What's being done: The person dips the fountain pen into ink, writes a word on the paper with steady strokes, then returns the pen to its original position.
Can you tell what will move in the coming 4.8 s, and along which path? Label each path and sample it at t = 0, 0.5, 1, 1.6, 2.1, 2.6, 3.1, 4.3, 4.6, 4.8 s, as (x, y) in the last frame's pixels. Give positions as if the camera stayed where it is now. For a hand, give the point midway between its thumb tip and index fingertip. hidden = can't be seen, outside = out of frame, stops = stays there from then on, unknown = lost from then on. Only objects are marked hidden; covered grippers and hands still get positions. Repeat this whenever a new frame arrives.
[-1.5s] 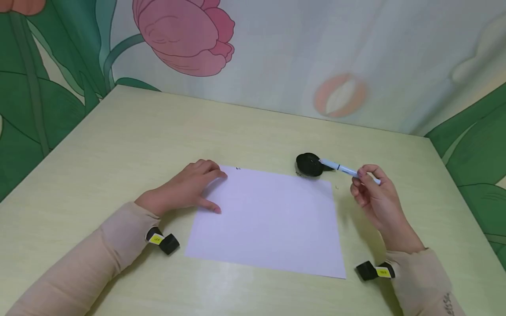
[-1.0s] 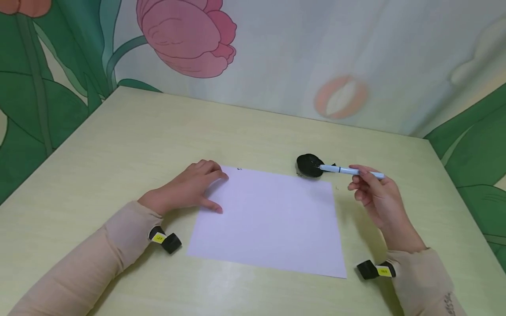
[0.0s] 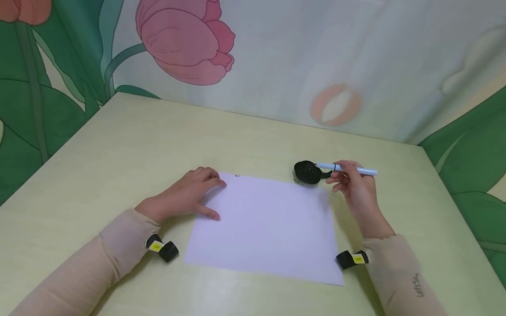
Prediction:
light blue fountain pen: (343, 169) (340, 179) (335, 179) (336, 178) (347, 172) (350, 164) (327, 170) (297, 195) stops
right hand: (331, 162) (324, 172) (319, 175) (320, 174) (330, 166) (328, 158) (303, 166) (276, 193) stops

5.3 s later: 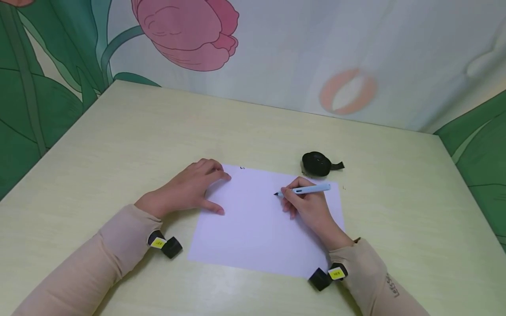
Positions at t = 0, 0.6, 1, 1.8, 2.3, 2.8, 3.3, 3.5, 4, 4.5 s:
light blue fountain pen: (302, 190) (303, 190) (306, 189) (309, 190) (310, 189) (312, 189) (314, 189) (314, 189) stops
right hand: (281, 190) (283, 189) (285, 189) (288, 188) (290, 187) (292, 187) (294, 186) (295, 186) stops

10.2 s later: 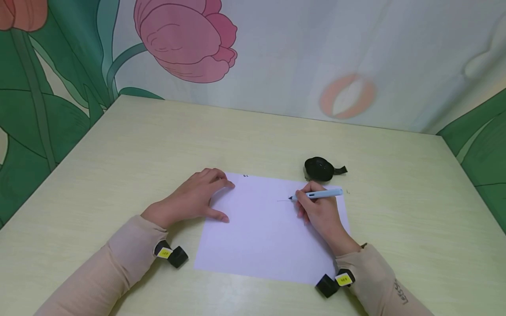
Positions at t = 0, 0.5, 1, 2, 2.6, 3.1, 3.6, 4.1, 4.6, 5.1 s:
light blue fountain pen: (315, 195) (316, 195) (314, 196) (311, 199) (309, 200) (308, 201) (307, 202) (306, 203) (310, 198) (316, 195)
right hand: (294, 192) (295, 194) (294, 195) (291, 200) (289, 201) (288, 203) (286, 204) (286, 204) (289, 198) (295, 192)

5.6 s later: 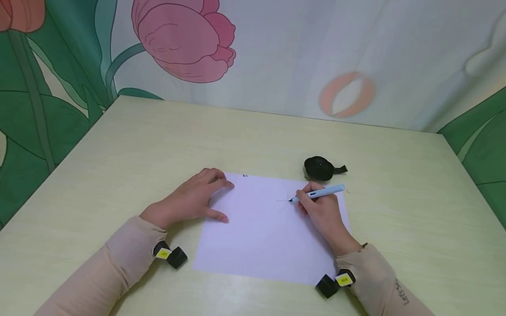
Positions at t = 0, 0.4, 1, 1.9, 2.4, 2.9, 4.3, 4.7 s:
right hand: (295, 192) (294, 193) (294, 192) (297, 193) (298, 194) (300, 195) (307, 197) (307, 197)

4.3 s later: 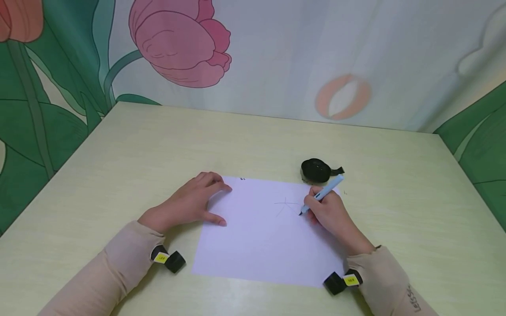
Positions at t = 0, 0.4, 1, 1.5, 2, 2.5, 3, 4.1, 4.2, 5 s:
light blue fountain pen: (322, 194) (322, 194) (323, 193) (324, 193) (325, 192) (325, 193) (326, 191) (339, 181) (341, 181) (343, 175)
right hand: (305, 199) (305, 199) (306, 199) (306, 198) (304, 195) (304, 193) (305, 191) (323, 172) (327, 171) (331, 168)

